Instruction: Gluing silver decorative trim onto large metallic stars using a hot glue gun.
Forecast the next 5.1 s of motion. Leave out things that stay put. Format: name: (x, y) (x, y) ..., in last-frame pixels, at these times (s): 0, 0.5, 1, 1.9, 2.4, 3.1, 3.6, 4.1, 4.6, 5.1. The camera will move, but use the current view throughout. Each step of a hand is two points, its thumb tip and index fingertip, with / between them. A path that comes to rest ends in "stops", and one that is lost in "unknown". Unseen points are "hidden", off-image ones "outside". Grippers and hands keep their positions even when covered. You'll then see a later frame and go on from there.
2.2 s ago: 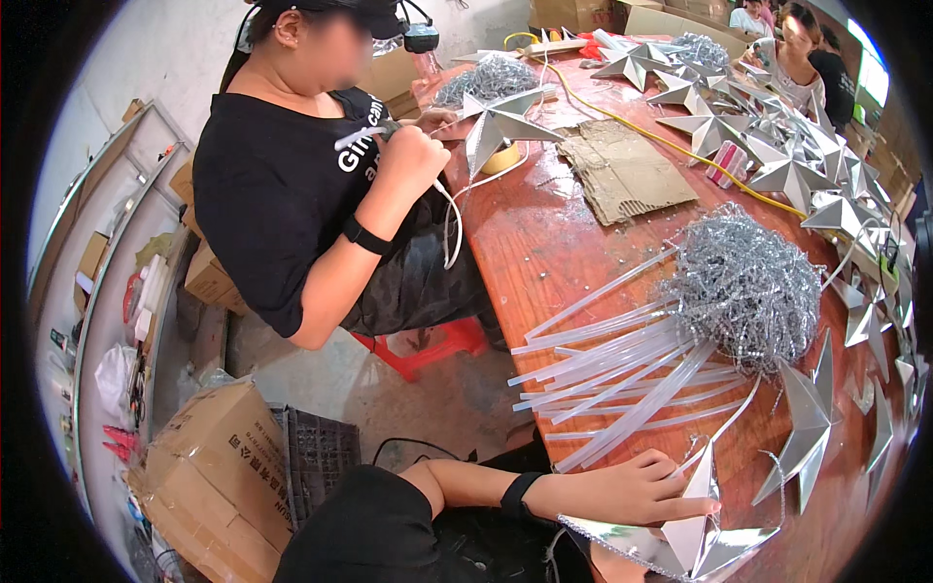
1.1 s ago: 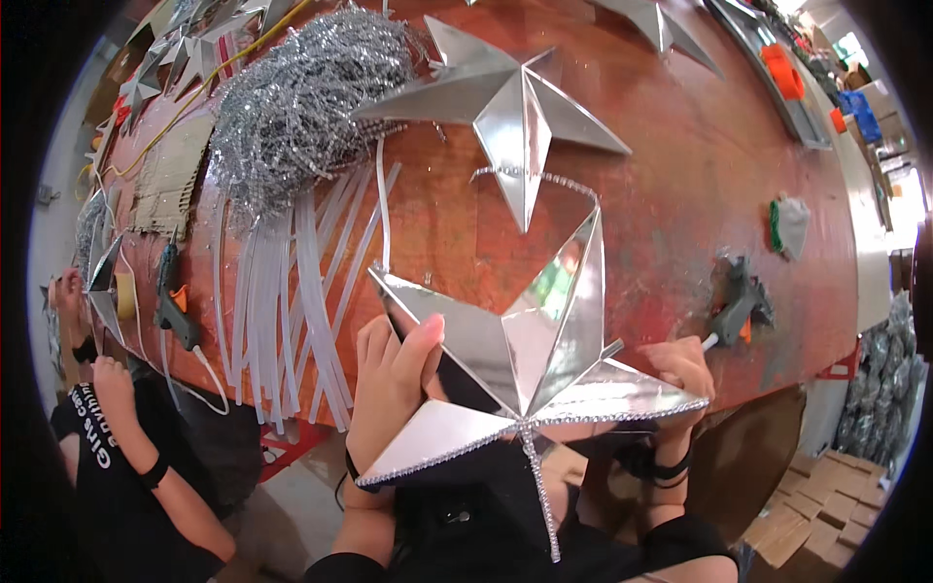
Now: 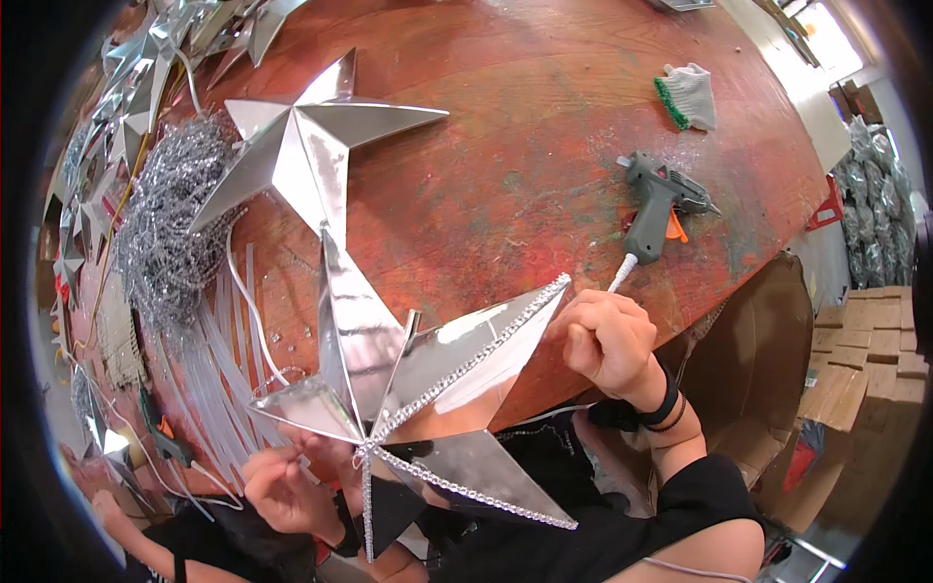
large silver star with bead trim: (386, 408) (390, 417) (402, 422) (436, 403) (371, 414) (388, 380) (395, 377) stops
dark red thread snips: hidden hidden hidden hidden (621, 220) (472, 289) (475, 370) (466, 380) (466, 384) (522, 446)
left hand: (290, 464)/(279, 464) (288, 446)/(279, 443) (293, 450)/(288, 443) (309, 433)/(297, 434) (274, 511)/(267, 508) (408, 462)/(372, 433) (408, 439)/(389, 428) (403, 441)/(382, 435) (409, 435)/(388, 431) (413, 430)/(392, 426)
right hand: (568, 315)/(566, 327) (538, 346)/(560, 321) (542, 334)/(557, 317) (670, 232)/(640, 198) (671, 167)/(682, 154) (527, 187)/(495, 174) (501, 471)/(489, 310) (524, 472)/(481, 305) (486, 458)/(488, 268) (549, 492)/(503, 460)

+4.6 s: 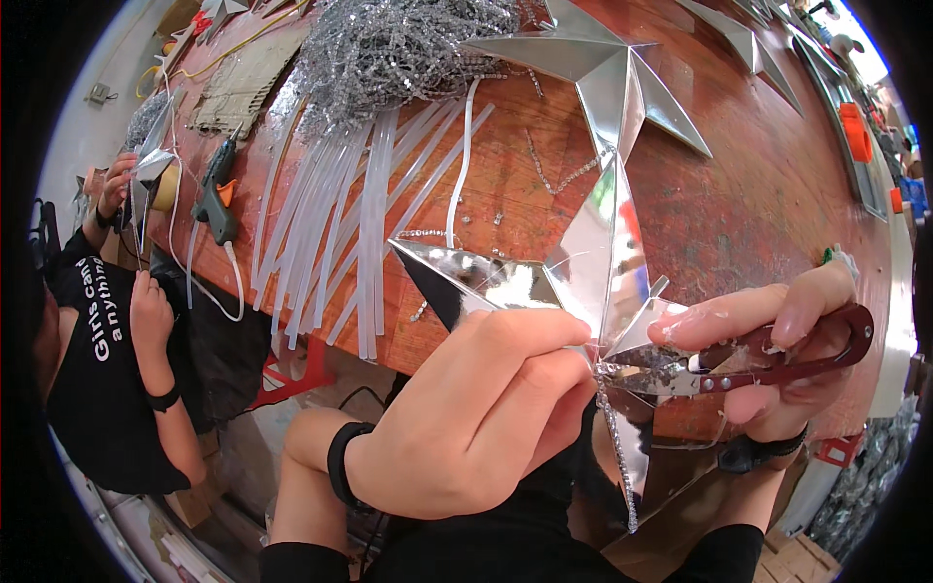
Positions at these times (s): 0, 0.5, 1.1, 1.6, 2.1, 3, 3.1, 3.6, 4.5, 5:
large silver star with bead trim: (598, 313) (606, 317) (607, 312) (609, 315) (613, 316) (616, 301) (613, 299) (610, 312) (587, 334) (607, 398)
dark red thread snips: (741, 364) (738, 437) (730, 426) (731, 420) (735, 413) (696, 420) (691, 420) (721, 446) (733, 298) hidden
left hand: (558, 379)/(583, 364) (574, 377)/(592, 363) (564, 398)/(584, 354) (575, 384)/(590, 348) (564, 395)/(590, 380) (579, 383)/(598, 323) (585, 384)/(617, 340) (568, 401)/(633, 395) (360, 293)/(322, 274) (482, 296)/(451, 297)
right hand: (751, 424)/(790, 299) (682, 494)/(780, 425) (684, 481)/(759, 406) (678, 489)/(741, 428) (683, 481)/(765, 404) (655, 374)/(658, 352) (648, 376)/(656, 358) (634, 400)/(681, 352) (726, 312)/(716, 263) (715, 294)/(729, 300)

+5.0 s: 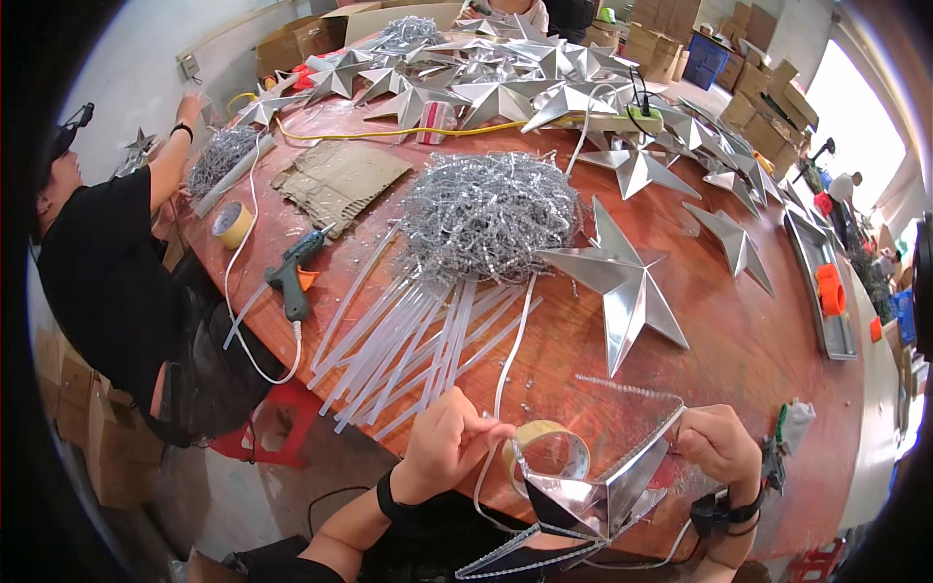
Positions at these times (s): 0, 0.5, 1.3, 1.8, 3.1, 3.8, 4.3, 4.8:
large silver star with bead trim: (586, 507) (589, 522) (549, 448) (540, 444) (531, 443) stops
dark green hot glue gun with orange trigger: (771, 463) (771, 463) (771, 463) (771, 463) (766, 429) (739, 395) (664, 462) (666, 483)
left hand: (507, 429)/(488, 426) (487, 578)/(487, 541) (466, 452)/(463, 396) (448, 516)/(425, 494) (445, 407)/(428, 359) (433, 405)/(421, 363) (431, 414)/(415, 370) (425, 412)/(410, 366)
right hand: (669, 439)/(680, 444) (609, 444)/(614, 398) (666, 389)/(665, 389) (643, 420)/(652, 403) (762, 445)/(774, 441) (765, 427)/(733, 403) (686, 501)/(670, 472) (682, 521)/(679, 489)

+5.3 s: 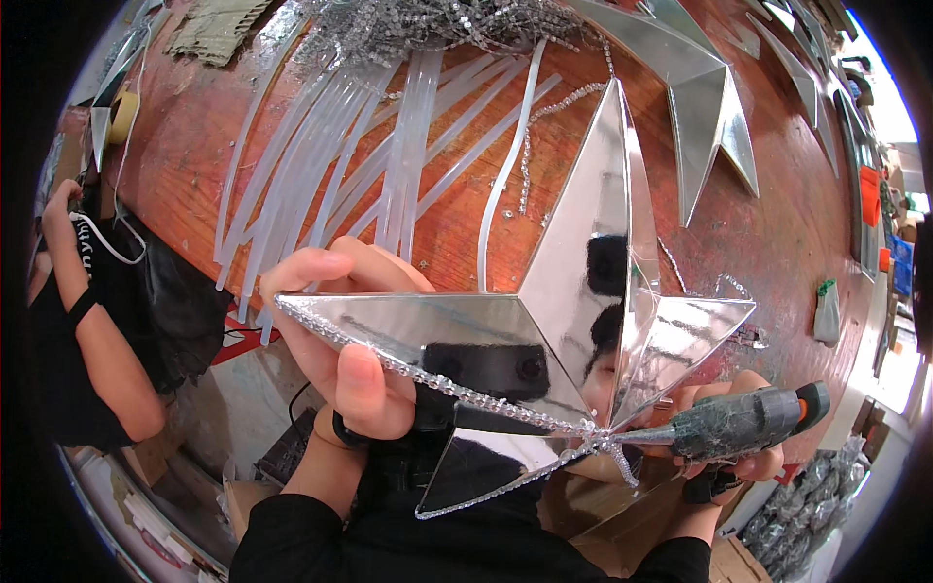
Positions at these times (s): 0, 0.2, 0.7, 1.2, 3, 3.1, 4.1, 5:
dark green hot glue gun with orange trigger: (744, 423) (743, 422) (745, 416) (751, 408) (789, 381) (789, 382) (791, 363) (798, 339)
right hand: (741, 468)/(734, 422) (743, 461)/(735, 420) (751, 465)/(743, 426) (745, 453)/(745, 401) (787, 430)/(786, 374) (787, 431)/(785, 375) (780, 429)/(782, 351) (796, 399)/(786, 342)

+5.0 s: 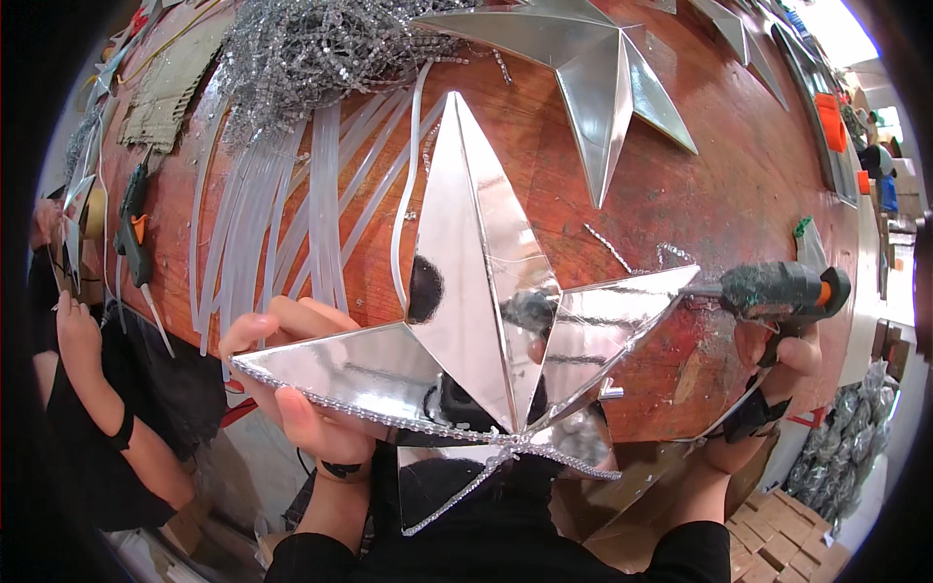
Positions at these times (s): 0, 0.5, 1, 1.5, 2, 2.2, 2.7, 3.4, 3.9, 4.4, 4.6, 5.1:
large silver star with bead trim: (496, 379) (488, 382) (485, 382) (474, 385) (467, 386) (463, 386) (461, 385) (461, 385) (462, 384) (462, 384) (463, 381) (452, 364)
dark green hot glue gun with orange trigger: (777, 293) (789, 292) (782, 304) (774, 299) (778, 289) (786, 287) (777, 293) (779, 289) (782, 283) (789, 263) (776, 219) (821, 236)
left hand: (280, 392)/(269, 305) (270, 393)/(264, 304) (273, 394)/(264, 309) (253, 396)/(249, 303) (247, 397)/(240, 302) (248, 395)/(237, 302) (251, 397)/(239, 308) (252, 398)/(239, 307) (251, 398)/(240, 307) (246, 397)/(242, 311) (249, 388)/(247, 302) (247, 372)/(240, 293)
right hand: (788, 358)/(764, 299) (801, 345)/(771, 290) (785, 358)/(762, 311) (784, 347)/(763, 287) (811, 340)/(772, 281) (814, 340)/(772, 273) (803, 344)/(771, 287) (802, 337)/(772, 279) (802, 334)/(771, 278) (799, 301)/(767, 257) (761, 244)/(757, 238) (803, 259)/(781, 236)

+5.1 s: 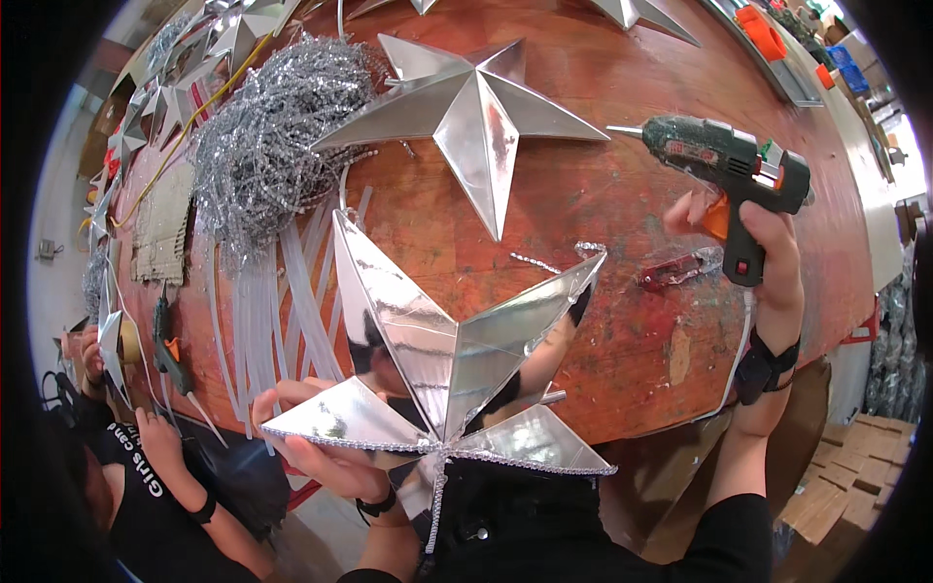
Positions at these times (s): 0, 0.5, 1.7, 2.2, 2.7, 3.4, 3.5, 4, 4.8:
dark green hot glue gun with orange trigger: (725, 168) (725, 220) (717, 218) (673, 150) stops
right hand: (739, 196)/(712, 183) (793, 208)/(701, 222) (790, 201)/(705, 224) (669, 221)/(672, 150) (667, 231)/(639, 218) (761, 241)/(751, 234) (764, 269)/(749, 271) (650, 348)/(620, 337) (681, 276)/(658, 267)

